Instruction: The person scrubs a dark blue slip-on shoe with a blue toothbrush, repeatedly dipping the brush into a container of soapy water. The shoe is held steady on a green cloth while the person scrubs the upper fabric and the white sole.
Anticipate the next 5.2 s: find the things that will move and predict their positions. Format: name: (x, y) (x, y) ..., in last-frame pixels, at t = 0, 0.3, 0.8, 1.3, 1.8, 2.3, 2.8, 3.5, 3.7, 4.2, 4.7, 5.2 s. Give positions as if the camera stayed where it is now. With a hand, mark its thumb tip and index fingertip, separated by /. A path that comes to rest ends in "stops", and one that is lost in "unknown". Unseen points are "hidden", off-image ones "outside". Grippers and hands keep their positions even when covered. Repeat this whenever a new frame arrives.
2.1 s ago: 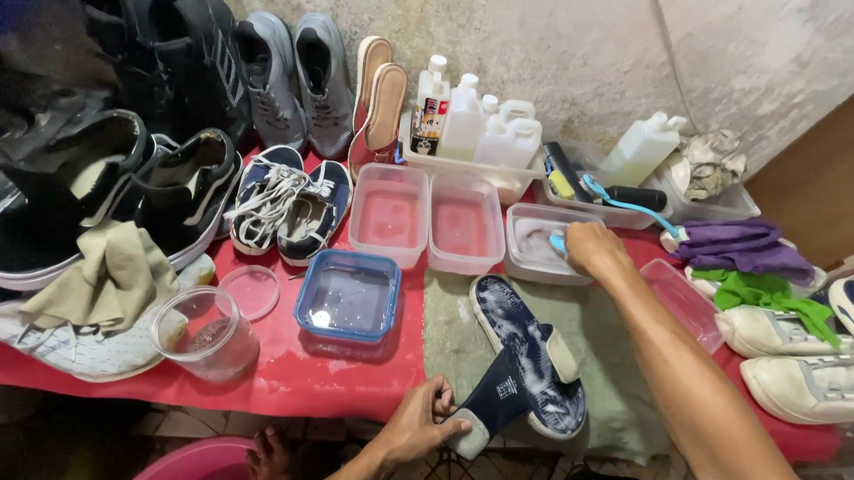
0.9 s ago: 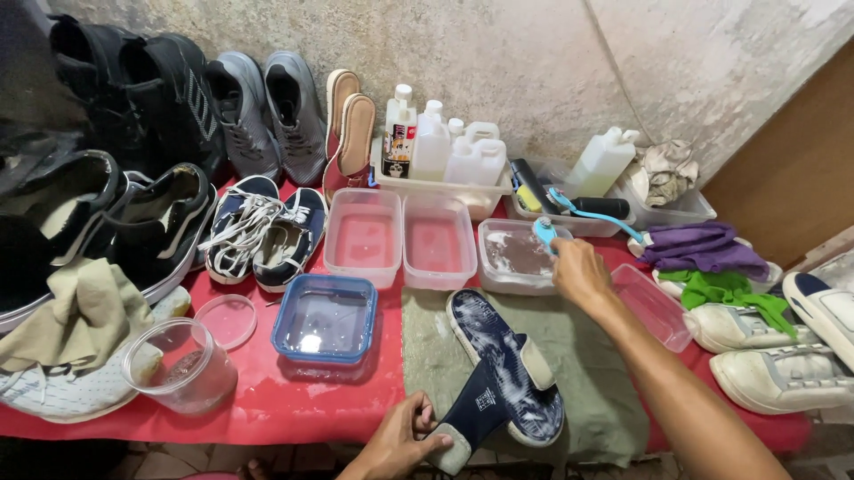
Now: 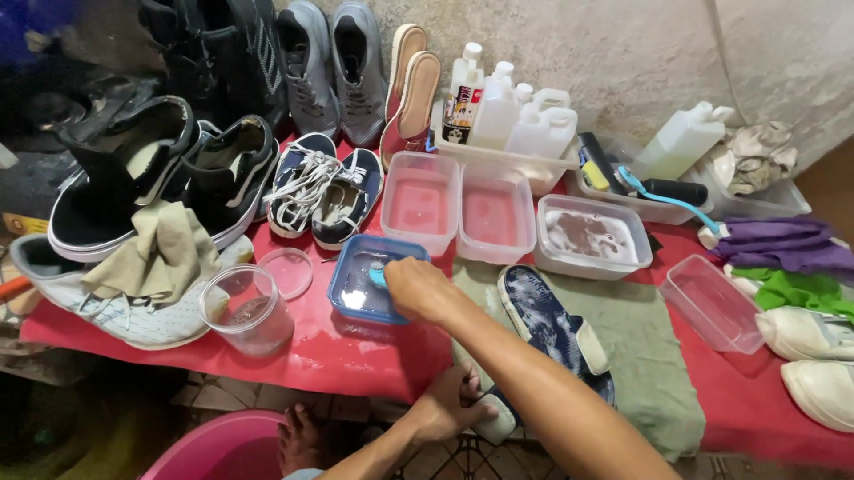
light blue scrubbing toothbrush: (380, 276) (441, 311) (532, 381) (517, 420) (530, 401) (527, 361) (552, 391) (534, 388) (525, 375) (540, 388) (536, 419) (385, 261)
right hand: (413, 289)/(408, 294) (453, 326)/(439, 306) (542, 433)/(529, 380) (530, 461)/(520, 412) (541, 447)/(531, 395) (539, 417)/(532, 364) (561, 446)/(552, 387) (548, 445)/(533, 385) (542, 431)/(528, 374) (553, 448)/(539, 388) (541, 445)/(529, 400) (414, 280)/(406, 281)

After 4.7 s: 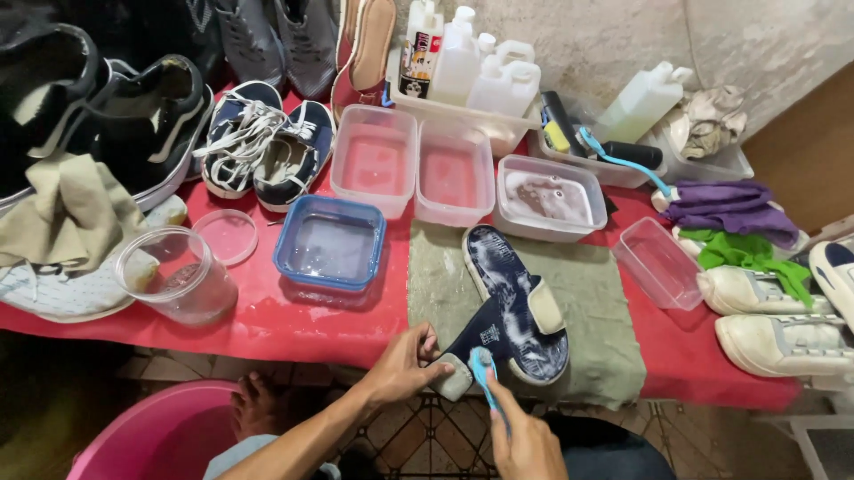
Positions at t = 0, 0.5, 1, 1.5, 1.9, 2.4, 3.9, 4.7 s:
light blue scrubbing toothbrush: (488, 379) (335, 224) (473, 333) (481, 373) (481, 384) (478, 351) (491, 339) (488, 333)
right hand: (492, 403)/(483, 360) (366, 244)/(358, 245) (477, 357)/(466, 322) (492, 412)/(480, 367) (490, 418)/(478, 373) (485, 396)/(481, 347) (497, 387)/(494, 334) (494, 379)/(491, 330)

